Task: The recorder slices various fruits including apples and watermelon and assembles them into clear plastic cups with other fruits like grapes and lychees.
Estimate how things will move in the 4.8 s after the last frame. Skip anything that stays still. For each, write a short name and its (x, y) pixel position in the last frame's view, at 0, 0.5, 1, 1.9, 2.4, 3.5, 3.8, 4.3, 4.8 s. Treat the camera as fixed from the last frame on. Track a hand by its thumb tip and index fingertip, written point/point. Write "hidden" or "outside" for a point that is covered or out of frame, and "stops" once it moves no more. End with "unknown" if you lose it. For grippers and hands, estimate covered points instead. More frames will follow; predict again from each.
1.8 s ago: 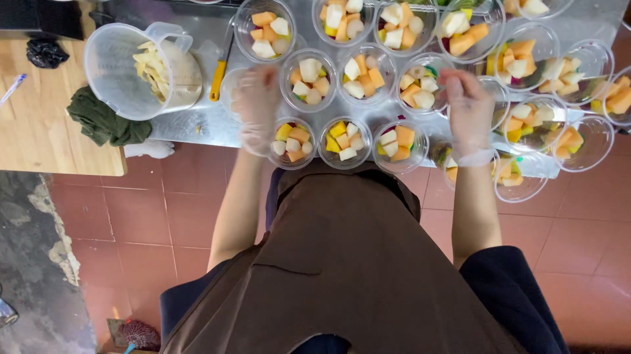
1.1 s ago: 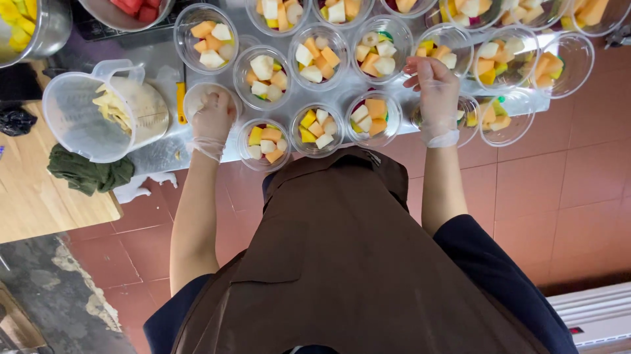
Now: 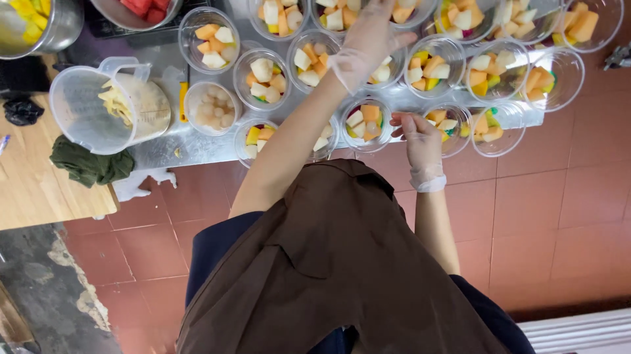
handful of peeled lychees: hidden hidden hidden (393, 100) (417, 95) hidden hidden hidden hidden
left hand: (405, 36)/(394, 3) (237, 126)/(223, 113) (233, 95)/(222, 78) (403, 106)/(401, 104) (415, 106)/(407, 97) (421, 103)/(428, 90) (308, 100)/(313, 90) (189, 15)/outside unknown
right hand: (403, 117)/(393, 115) (369, 99)/(359, 101) (354, 128)/(347, 126) (423, 85)/(430, 82) (478, 98)/(471, 94) (481, 27)/(485, 16) outside (447, 80)/(440, 75) (262, 177)/(275, 164)

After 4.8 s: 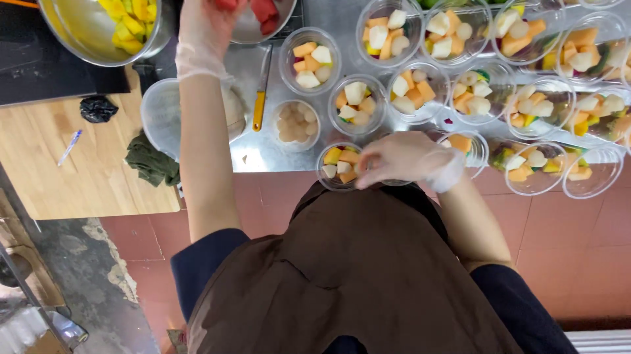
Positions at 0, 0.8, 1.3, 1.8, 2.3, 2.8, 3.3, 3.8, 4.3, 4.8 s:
yellow-handled knife: (262, 88) (244, 87) (258, 146) (540, 118) (519, 160) (509, 164) (554, 146) (609, 138) (629, 134) (608, 132)
red watermelon chunk: hidden hidden hidden (472, 138) (523, 143) (516, 152) (511, 70) (511, 64) (550, 109) (550, 109)
right hand: (358, 176)/(365, 164) (262, 151)/(261, 154) (327, 166)/(321, 164) (516, 136)/(513, 123) (521, 172)/(527, 165) (509, 177)/(518, 172) (560, 170)/(555, 166) (604, 159)/(584, 163) (622, 153)/(600, 157) (602, 152)/(585, 153)

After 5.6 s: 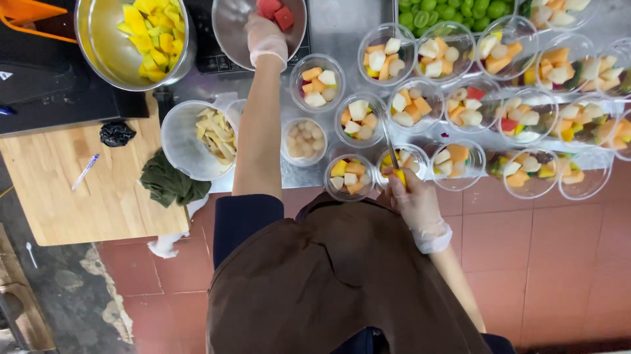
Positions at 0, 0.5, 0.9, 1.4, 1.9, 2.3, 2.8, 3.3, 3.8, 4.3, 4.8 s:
yellow-handled knife: (394, 162) (285, 94) (297, 113) (313, 148) (307, 195) (438, 205) (507, 189) (536, 181) (527, 178) (526, 176) (542, 169)
red watermelon chunk: (267, 8) (270, 50) (271, 84) (282, 117) (274, 160) (323, 120) (393, 107) (407, 162) (420, 165) (410, 163) (418, 157)
left hand: (275, 21)/(262, 16) (243, 51)/(256, 39) (267, 103)/(264, 77) (282, 147)/(289, 121) (260, 161)/(281, 160) (337, 143)/(330, 129) (414, 125)/(413, 113) (443, 173)/(449, 159) (454, 181)/(463, 163) (438, 177)/(444, 166) (427, 149)/(426, 138)
right hand: (391, 178)/(385, 173) (291, 114)/(304, 112) (307, 128)/(319, 121) (322, 161)/(333, 153) (315, 209)/(330, 206) (430, 227)/(423, 227) (504, 210)/(489, 209) (535, 199)/(519, 199) (531, 197)/(520, 196) (530, 195)/(517, 193) (534, 189)/(521, 188)

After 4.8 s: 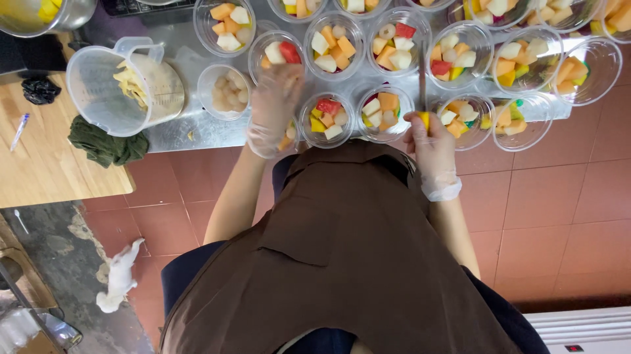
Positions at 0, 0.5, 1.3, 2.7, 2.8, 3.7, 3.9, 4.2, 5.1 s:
yellow-handled knife: (423, 98) (411, 101) outside (370, 141) (367, 138) (415, 152) (485, 141) (501, 138) (485, 136)
red watermelon chunk: hidden outside outside hidden hidden hidden hidden (409, 119) (400, 121)
left hand: (300, 81)/(295, 67) outside outside unknown
right hand: (413, 121)/(405, 122) (396, 119)/(385, 121) outside (372, 149)/(374, 146) (369, 148)/(374, 144) (408, 156)/(403, 150) (462, 148)/(453, 146) (484, 145)/(475, 142) (470, 145)/(461, 142)

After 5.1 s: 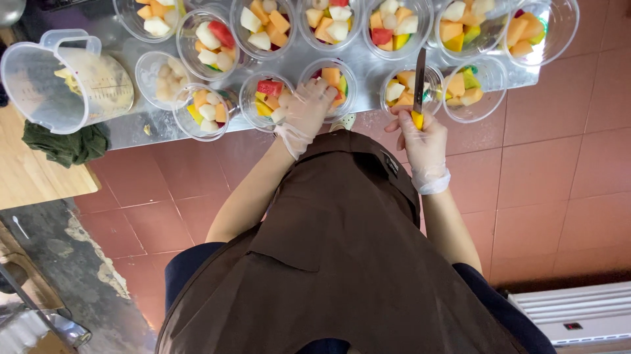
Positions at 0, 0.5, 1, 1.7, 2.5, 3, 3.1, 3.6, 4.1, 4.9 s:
yellow-handled knife: (418, 101) (454, 75) (310, 93) (202, 64) (363, 105) (391, 132) (387, 136) (411, 147) (435, 113) (453, 114)
red watermelon chunk: (333, 95) (346, 91) stops
red watermelon chunk: hidden hidden outside outside (353, 62) (400, 103) (394, 107) (393, 84) (395, 40) outside
red watermelon chunk: hidden hidden hidden hidden hidden hidden hidden (405, 84) (433, 102) (433, 102)
left hand: (330, 105)/(331, 94) (149, 34)/(137, 24) outside outside (359, 73)/(367, 48) (395, 104)/(397, 90) (391, 105)/(392, 94) (396, 91)/(395, 78) (406, 47)/(399, 23) outside
right hand: (402, 113)/(394, 111) (438, 92)/(430, 104) (301, 100)/(299, 108) (194, 78)/(209, 82) (356, 126)/(365, 123) (387, 147)/(398, 154) (384, 148)/(395, 156) (411, 162)/(413, 163) (426, 126)/(415, 131) (441, 129)/(430, 131)

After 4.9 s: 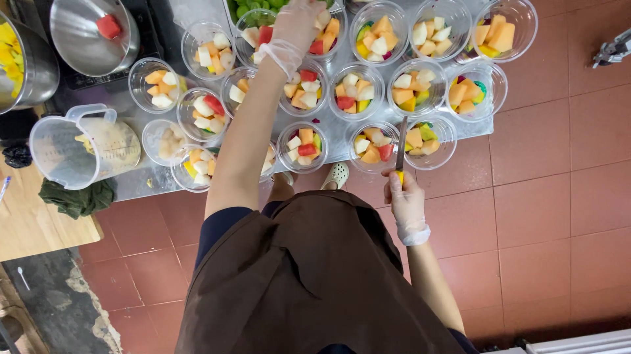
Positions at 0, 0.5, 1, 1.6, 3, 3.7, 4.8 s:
yellow-handled knife: (401, 160) (396, 151) (357, 150) (339, 135) (257, 141) (254, 141) (243, 143)
handful of green grapes: hidden hidden outside outside (172, 86) (117, 122) (190, 181)
left hand: (315, 33)/(320, 12) (293, 11)/(287, 3) (276, 18)/outside outside (174, 87)/(159, 79) (109, 115)/(118, 108) (184, 184)/(185, 175)
right hand: (392, 174)/(384, 176) (387, 164)/(378, 167) (347, 163)/(339, 164) (328, 145)/(321, 147) (256, 157)/(258, 161) (252, 158)/(255, 160) (244, 160)/(247, 162)

